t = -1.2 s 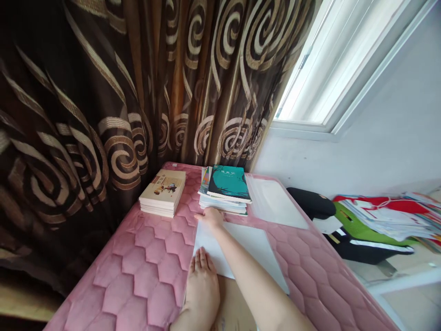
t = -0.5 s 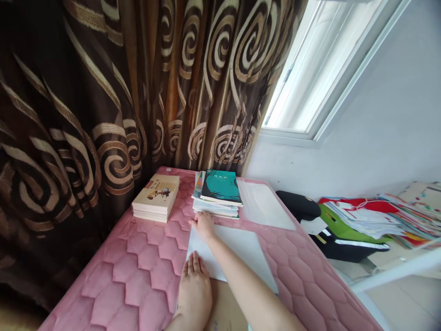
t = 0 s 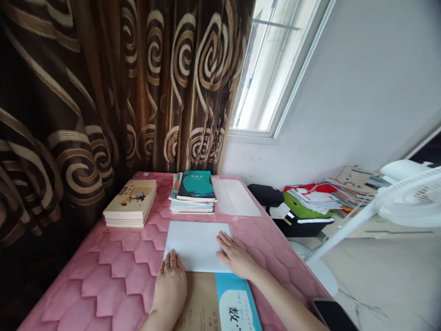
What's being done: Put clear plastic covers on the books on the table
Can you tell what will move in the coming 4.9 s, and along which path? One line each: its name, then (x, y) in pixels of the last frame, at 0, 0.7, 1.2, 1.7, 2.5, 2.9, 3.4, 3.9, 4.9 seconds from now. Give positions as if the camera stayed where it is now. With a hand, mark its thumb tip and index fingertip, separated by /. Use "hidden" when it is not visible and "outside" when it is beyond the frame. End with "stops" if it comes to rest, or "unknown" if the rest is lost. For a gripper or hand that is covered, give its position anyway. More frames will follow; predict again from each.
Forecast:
clear plastic book cover: (198, 246) (197, 246) (195, 246) (197, 246) (196, 246) (206, 247) (208, 246) (197, 245) (204, 245)
left hand: (172, 272)/(176, 255) (237, 260)/(229, 241) (237, 261)/(228, 241) (237, 260)/(228, 241) (236, 259)/(227, 240) (200, 239)/(194, 223) (190, 241)/(189, 225) (180, 234)/(177, 221) (187, 229)/(195, 222)
right hand: (213, 253)/(213, 238) (228, 238)/(228, 238) (226, 230)/(232, 233) unknown

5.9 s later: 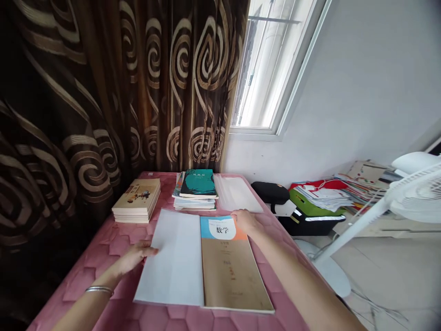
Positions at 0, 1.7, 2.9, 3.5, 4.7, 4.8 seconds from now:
blue math textbook: (210, 260) (227, 256) (207, 259) stops
clear plastic book cover: (176, 257) (227, 256) (207, 259) stops
left hand: (159, 252)/(158, 254) (224, 243)/(213, 227) (185, 243)/(187, 231) (208, 249)/(202, 232) (197, 230)/(196, 216) (197, 227)/(196, 215)

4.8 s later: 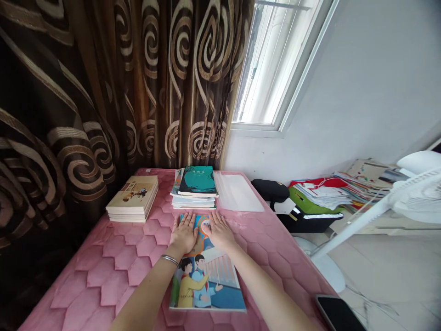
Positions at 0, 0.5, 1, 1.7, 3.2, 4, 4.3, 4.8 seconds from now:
left hand: (196, 227)/(195, 214) (209, 260)/(205, 240) (197, 280)/(197, 256) (210, 258)/(206, 239) (202, 266)/(202, 246) (170, 242)/(169, 235) (168, 251)/(168, 236) (168, 259)/(172, 241)
right hand: (203, 225)/(209, 214) (209, 223)/(215, 213) (193, 249)/(197, 233) (217, 285)/(217, 259) (218, 250)/(215, 244) (218, 287)/(209, 278) (219, 291)/(211, 281) (217, 300)/(209, 284)

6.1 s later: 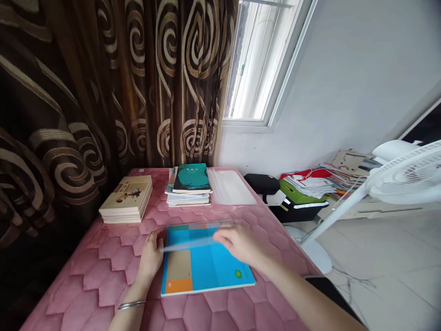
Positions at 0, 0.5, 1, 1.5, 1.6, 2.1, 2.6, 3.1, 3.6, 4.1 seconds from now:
clear plastic book cover: (196, 239) (190, 198) (189, 199) (195, 201) stops
left hand: (159, 239)/(163, 232) (167, 241)/(169, 234) (167, 241)/(168, 234) (168, 240)/(168, 232) (168, 240)/(167, 230) (188, 252)/(189, 254) (181, 256)/(182, 257) (182, 247)/(180, 250) (178, 239)/(175, 238) (162, 227)/(159, 226)
right hand: (216, 234)/(213, 244) (205, 181)/(202, 183) (205, 187)/(200, 187) (201, 296)/(191, 263) (202, 301)/(191, 264) (203, 278)/(199, 277) (207, 253)/(212, 260) (213, 241)/(214, 246) (178, 259)/(175, 240) (181, 255)/(178, 239)

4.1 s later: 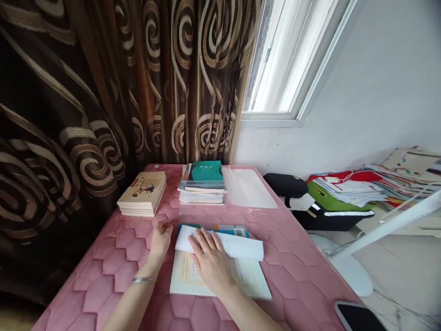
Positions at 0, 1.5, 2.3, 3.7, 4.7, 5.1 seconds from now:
clear plastic book cover: (205, 203) (208, 210) (210, 214) (213, 212) stops
left hand: (173, 223)/(170, 222) (185, 228)/(181, 214) (185, 225)/(182, 215) (187, 225)/(182, 219) stops
right hand: (190, 253)/(188, 237) (191, 251)/(188, 239) (234, 225)/(236, 213) (244, 224)/(248, 211) (250, 229)/(249, 227) (247, 228)/(248, 232)

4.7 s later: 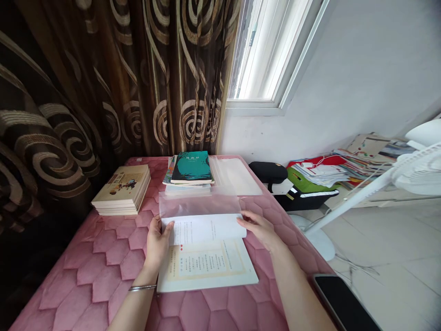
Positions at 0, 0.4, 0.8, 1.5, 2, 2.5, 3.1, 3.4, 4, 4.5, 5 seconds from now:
right hand: (237, 219)/(237, 217) (235, 219)/(235, 222) (233, 220)/(235, 223) (231, 217)/(233, 222) (234, 218)/(233, 221) (235, 217)/(236, 226) stops

